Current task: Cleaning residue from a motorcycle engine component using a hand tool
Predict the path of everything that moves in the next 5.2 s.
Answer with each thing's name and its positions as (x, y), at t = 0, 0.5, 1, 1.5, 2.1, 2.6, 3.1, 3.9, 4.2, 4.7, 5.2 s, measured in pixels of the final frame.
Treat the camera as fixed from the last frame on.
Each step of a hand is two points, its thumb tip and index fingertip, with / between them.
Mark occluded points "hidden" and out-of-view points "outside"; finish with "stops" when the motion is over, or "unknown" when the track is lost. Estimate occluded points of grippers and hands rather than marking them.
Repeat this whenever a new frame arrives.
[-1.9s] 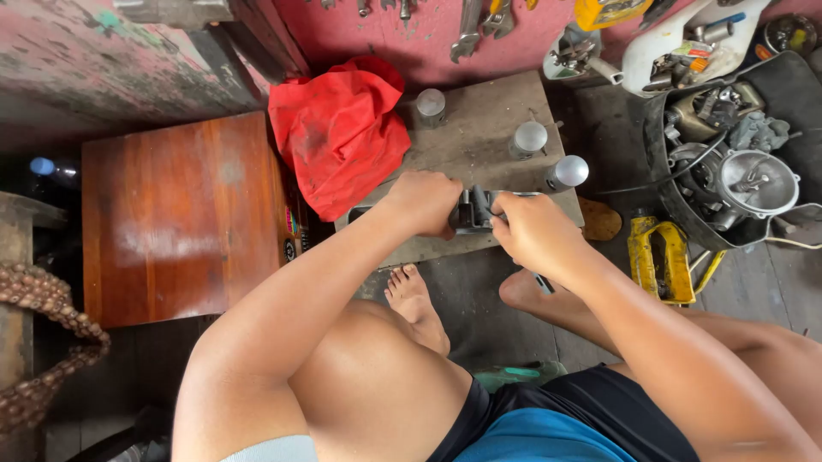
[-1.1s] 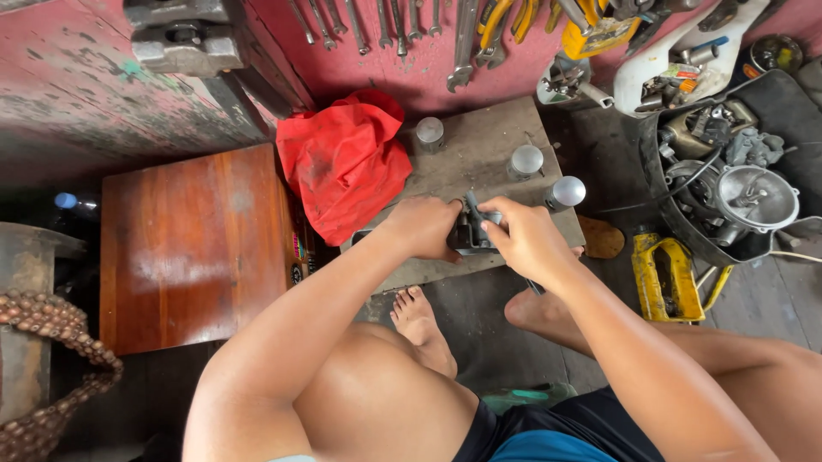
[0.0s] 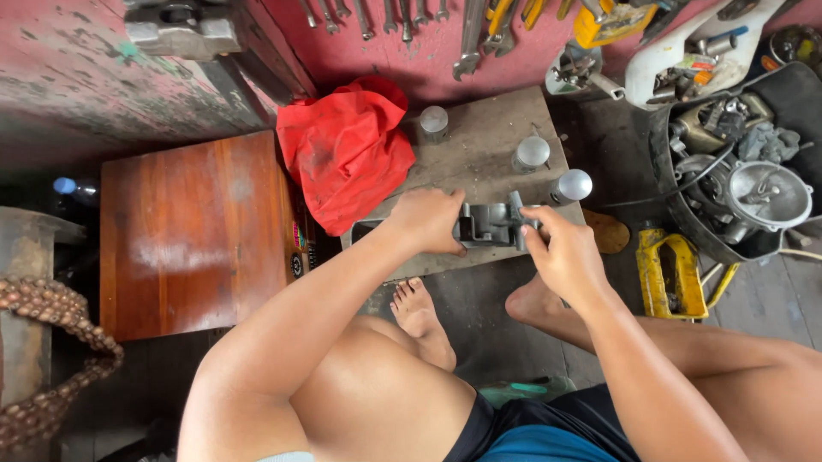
silver engine casing: (470, 226) (477, 225) (477, 221) (475, 217) (475, 211) (481, 228) (475, 211) (467, 224) (464, 225) (465, 225) (451, 233)
gray metal hand file: (525, 225) (539, 223) (551, 225) (572, 223) (550, 233) (516, 243) (501, 256) (521, 249) (449, 244) (448, 238) (457, 223)
left hand: (465, 255)/(454, 201) (464, 254)/(460, 207) (461, 248)/(464, 197) (462, 232)/(454, 193) (463, 236)/(444, 200) (472, 257)/(460, 216) (461, 236)/(448, 197) (452, 261)/(457, 208) (437, 271)/(456, 210) (432, 275)/(430, 246) (428, 277)/(430, 243)
right hand: (530, 231)/(522, 215) (533, 234)/(530, 216) (548, 233)/(544, 213) (575, 232)/(574, 212) (548, 245)/(549, 219) (521, 268)/(519, 249) (505, 280)/(502, 259) (517, 261)/(511, 237) (466, 265)/(451, 244) (483, 260)/(462, 242) (479, 241)/(468, 226)

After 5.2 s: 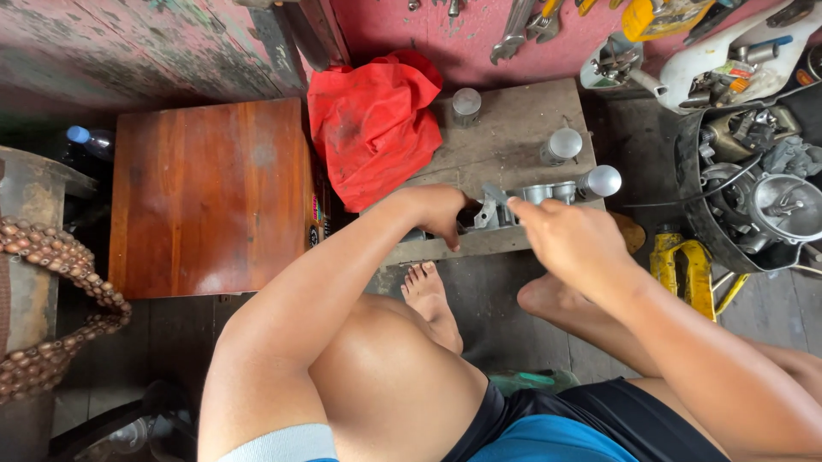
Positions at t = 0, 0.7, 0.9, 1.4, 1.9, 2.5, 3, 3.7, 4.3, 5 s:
gray metal hand file: (505, 201) (500, 205) (508, 199) (505, 208) (505, 209) (508, 217) (509, 217) (509, 224) (510, 267) (532, 287)
left hand: (462, 254)/(465, 221) (466, 258)/(461, 224) (463, 253)/(457, 223) (457, 247)/(453, 221) (455, 242)/(449, 220) (458, 243)/(452, 219) (455, 244)/(448, 223) (454, 247)/(448, 222) (472, 246)/(454, 227) (472, 238)/(459, 223)
right hand: (527, 222)/(515, 206) (520, 228)/(510, 218) (534, 220)/(520, 202) (526, 238)/(512, 214) (513, 248)/(510, 221) (515, 265)/(513, 230) (515, 262)/(511, 223) (516, 271)/(512, 238) (497, 261)/(514, 248) (521, 286)/(517, 312)

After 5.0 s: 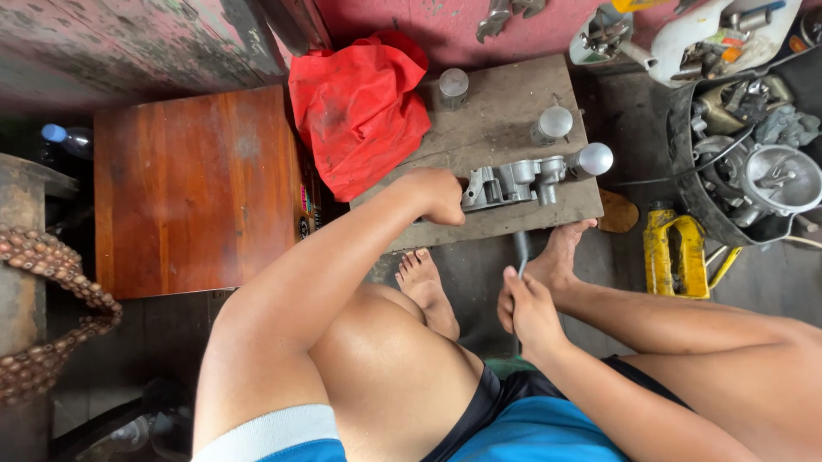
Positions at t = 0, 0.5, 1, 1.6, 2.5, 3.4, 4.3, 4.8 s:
gray metal hand file: (521, 267) (502, 245) (501, 241) (495, 251) (562, 200) (538, 181) (553, 176) (601, 206)
left hand: (460, 221)/(446, 206) (461, 227)/(446, 213) (466, 230)/(447, 224) (460, 224)/(448, 214) (490, 226)/(449, 205) (488, 220)/(443, 200) (480, 220)/(444, 202) (478, 222)/(436, 203)
right hand: (510, 267)/(507, 293) (493, 227)/(488, 254) (495, 236)/(488, 261) (488, 224)/(477, 248) (566, 215)/(569, 183) (543, 196)/(535, 179) (561, 186)/(553, 168) (585, 224)/(590, 207)

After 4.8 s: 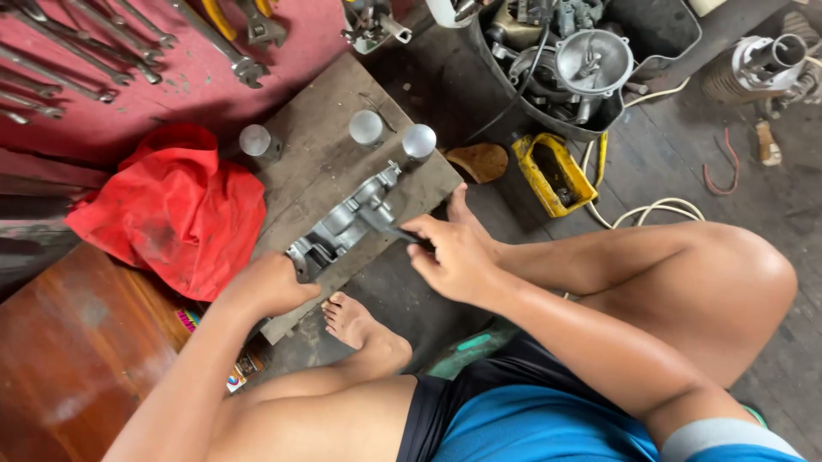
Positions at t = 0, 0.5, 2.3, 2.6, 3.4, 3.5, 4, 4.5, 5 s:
silver engine casing: (321, 245) (344, 222) (306, 264) (302, 260) (335, 228) (329, 226) (319, 239) (316, 237) (318, 250)
gray metal hand file: (401, 232) (241, 238) outside outside hidden hidden hidden hidden hidden
yellow-handled wire brush: (601, 159) (601, 159) (601, 159) (601, 159) (601, 159) (601, 159) (603, 153) (703, 197) (638, 215)
left hand: (323, 290)/(285, 287) (317, 280)/(261, 245) outside outside (311, 274)/(291, 268) (312, 276)/(290, 268) (300, 290)/(274, 281) (298, 281)/(269, 283) (316, 292)/(287, 284)
right hand: (407, 247)/(402, 229) (237, 242)/(226, 234) (262, 279)/(263, 255) (258, 277)/(261, 253) (736, 73)/(721, 74) (715, 132)/(709, 145) (595, 167)/(612, 172) (699, 184)/(695, 174) (661, 199)/(648, 161)

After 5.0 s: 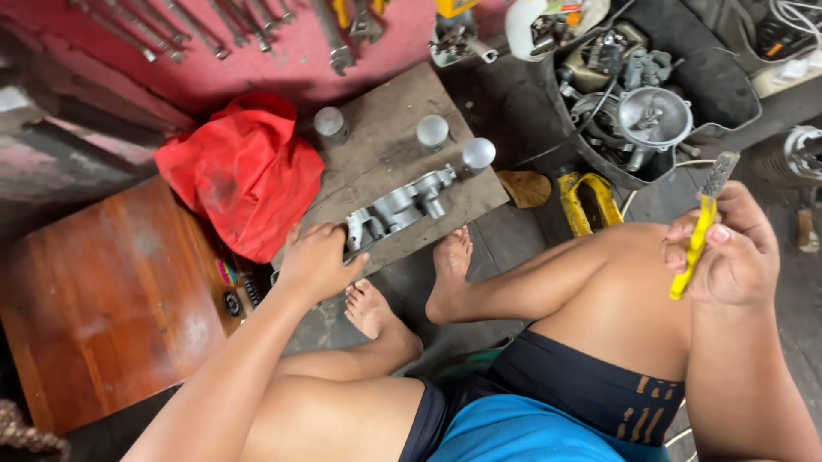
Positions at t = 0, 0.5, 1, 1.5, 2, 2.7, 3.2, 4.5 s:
silver engine casing: (376, 219) (388, 237) (384, 227) (386, 228) (389, 233) (387, 230) (385, 228) (378, 226)
yellow-handled wire brush: (697, 235) (529, 238) (458, 241) (434, 244) (412, 232) (400, 220) (413, 208) (410, 210)
left hand: (366, 257)/(340, 245) (372, 279)/(357, 249) (375, 260)/(348, 249) (376, 263)/(355, 255) (376, 262)/(361, 248) (374, 264)/(360, 250) (376, 259)/(352, 250) (367, 262)/(353, 218)
right hand: (715, 231)/(710, 195) (577, 236)/(555, 216) (469, 254)/(457, 236) (453, 253)/(438, 228) (441, 240)/(419, 225) (436, 229)/(411, 212) (430, 221)/(415, 203) (436, 221)/(428, 203)

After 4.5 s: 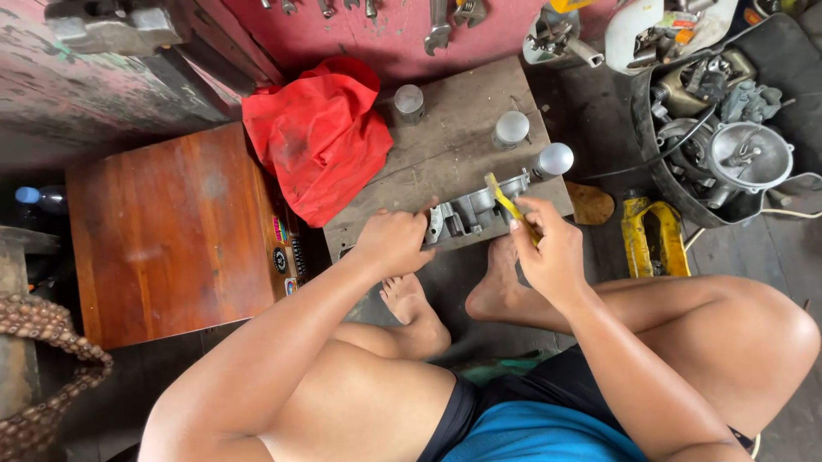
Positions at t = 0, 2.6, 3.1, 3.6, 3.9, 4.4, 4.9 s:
silver engine casing: (452, 218) (458, 193) (465, 189) (467, 200) (454, 209) (456, 223) (454, 221)
yellow-handled wire brush: (511, 209) (447, 219) (452, 216) (446, 220) (470, 229) (486, 217) (474, 221)
left hand: (435, 252)/(427, 205) (441, 227)/(440, 169) (440, 224)/(439, 166) (448, 239)/(447, 180) (446, 242)/(434, 178) (444, 251)/(427, 238) (438, 250)/(423, 235)

